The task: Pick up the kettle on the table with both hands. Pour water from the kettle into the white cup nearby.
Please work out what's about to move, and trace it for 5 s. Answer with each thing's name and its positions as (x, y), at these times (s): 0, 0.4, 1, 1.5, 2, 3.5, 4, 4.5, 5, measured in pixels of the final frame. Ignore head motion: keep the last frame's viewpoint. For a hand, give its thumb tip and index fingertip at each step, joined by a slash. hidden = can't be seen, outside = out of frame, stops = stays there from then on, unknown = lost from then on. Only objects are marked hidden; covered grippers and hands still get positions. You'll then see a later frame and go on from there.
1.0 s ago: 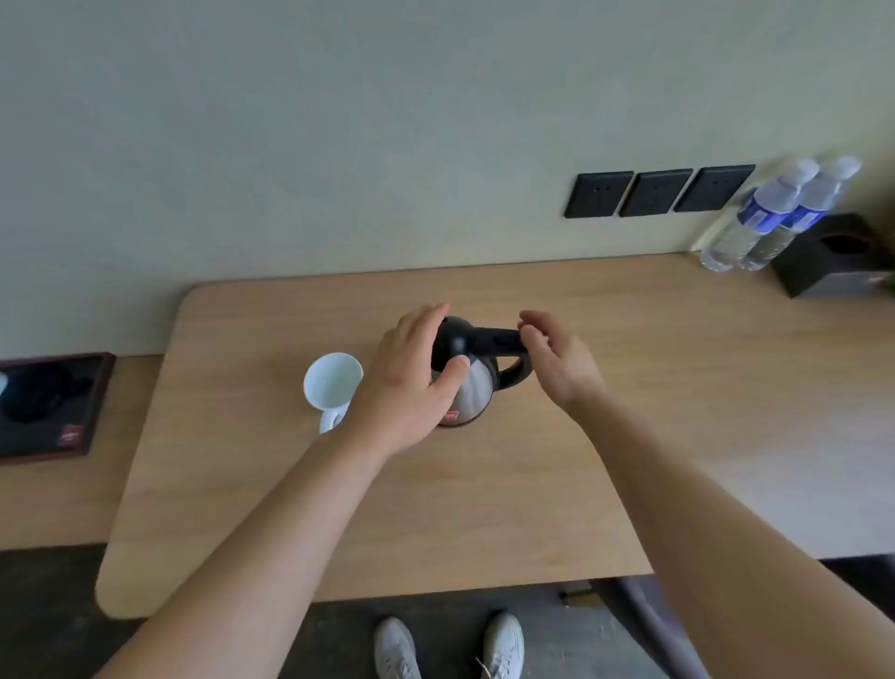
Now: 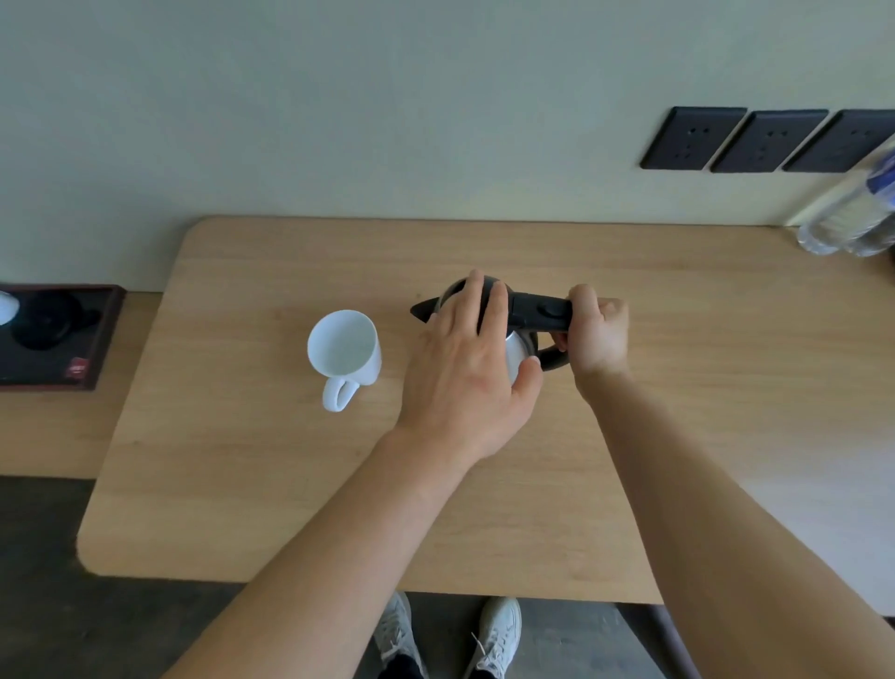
steel kettle with black handle: (487, 333) (448, 313) (350, 335) (349, 340) (362, 344) (359, 346) (358, 350) (351, 357) (351, 357)
left hand: (530, 356)/(494, 291) (499, 348)/(454, 262) (374, 360)/(358, 282) (384, 373)/(347, 290) (388, 377)/(346, 293) (391, 380)/(340, 287) (390, 383)/(335, 287) (378, 387)/(331, 292) (372, 388)/(331, 289)
right hand: (571, 303)/(575, 341) (562, 260)/(569, 290) (463, 245)/(484, 277) (440, 247)/(462, 286) (439, 234)/(452, 282) (432, 221)/(444, 273) (428, 223)/(444, 275) (423, 223)/(440, 280) (432, 225)/(450, 278)

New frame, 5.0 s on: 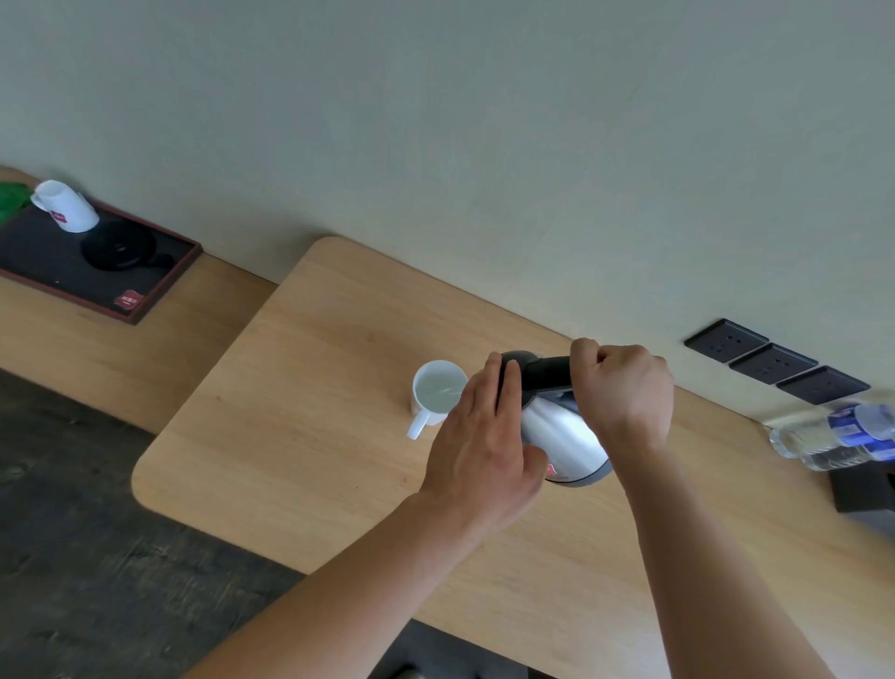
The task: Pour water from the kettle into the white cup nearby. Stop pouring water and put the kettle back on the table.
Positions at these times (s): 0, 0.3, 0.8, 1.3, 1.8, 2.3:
steel kettle with black handle: (551, 420) (549, 417) (571, 424) (578, 448) (582, 454) (584, 459)
left hand: (530, 441)/(510, 361) (532, 443)/(527, 364) (589, 465)/(587, 403) (596, 488)/(596, 432) (584, 491)/(591, 433) (599, 477)/(609, 423)
right hand: (596, 349)/(608, 390) (617, 363)/(628, 401) (649, 430)/(650, 449) (647, 457)/(647, 484) (643, 457)/(657, 480) (643, 448)/(621, 467)

